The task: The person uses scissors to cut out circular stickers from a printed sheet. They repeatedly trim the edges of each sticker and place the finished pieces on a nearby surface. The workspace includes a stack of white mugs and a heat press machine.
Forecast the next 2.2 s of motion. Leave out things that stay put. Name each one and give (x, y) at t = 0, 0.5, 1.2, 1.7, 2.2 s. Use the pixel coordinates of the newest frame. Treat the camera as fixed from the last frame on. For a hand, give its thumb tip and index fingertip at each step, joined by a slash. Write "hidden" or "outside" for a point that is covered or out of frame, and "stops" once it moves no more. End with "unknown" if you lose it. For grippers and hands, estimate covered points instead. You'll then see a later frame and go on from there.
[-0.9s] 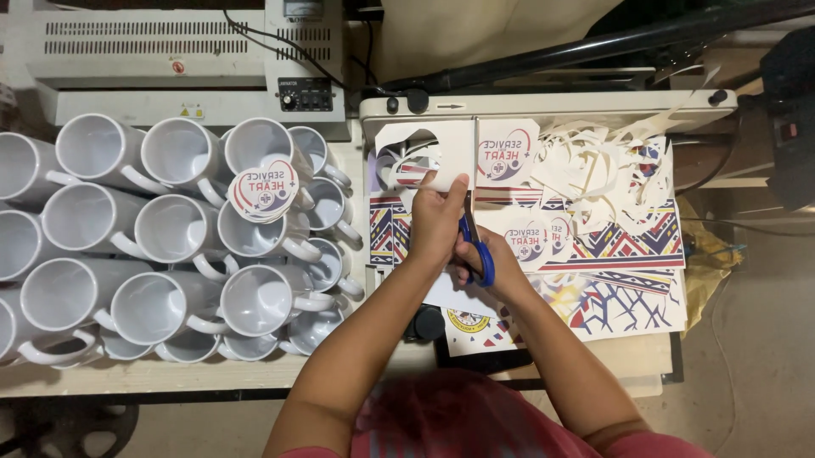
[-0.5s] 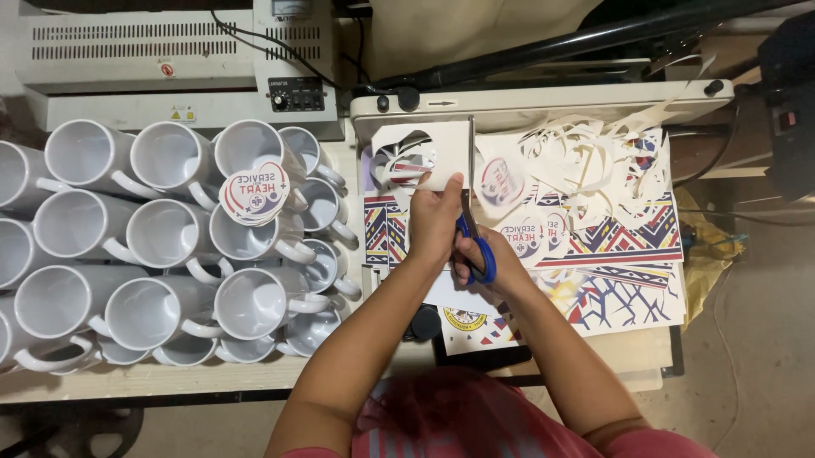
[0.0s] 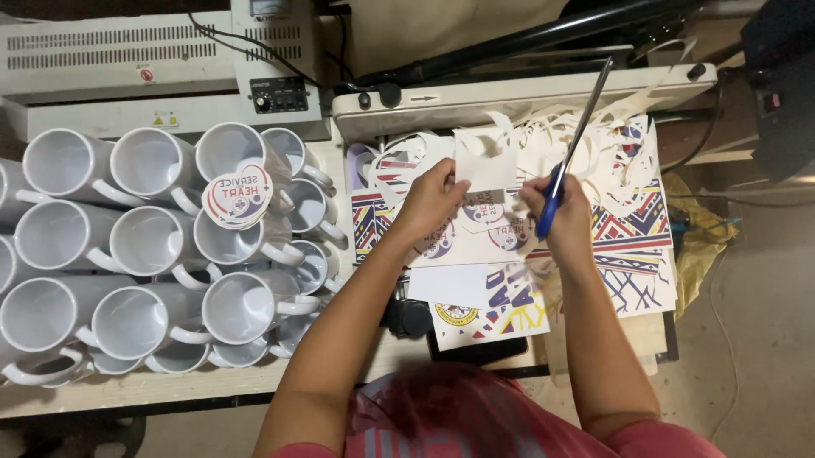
blue-handled scissors: (562, 172) (588, 155) (548, 172) (498, 183) (511, 162)
white paper offcut with a hole: (485, 159) (529, 159) (522, 158) hidden hidden
square paper piece with heart logo: (481, 211) (481, 211) (494, 195) (408, 157) (356, 186)
left hand: (468, 185)/(462, 183) (482, 219)/(477, 171) (481, 207)/(473, 175) (397, 160)/(395, 160) (408, 170)/(409, 159)
right hand: (521, 190)/(533, 190) (557, 170)/(574, 177) (520, 188)/(537, 186) (460, 216)/(466, 204) (472, 193)/(479, 175)

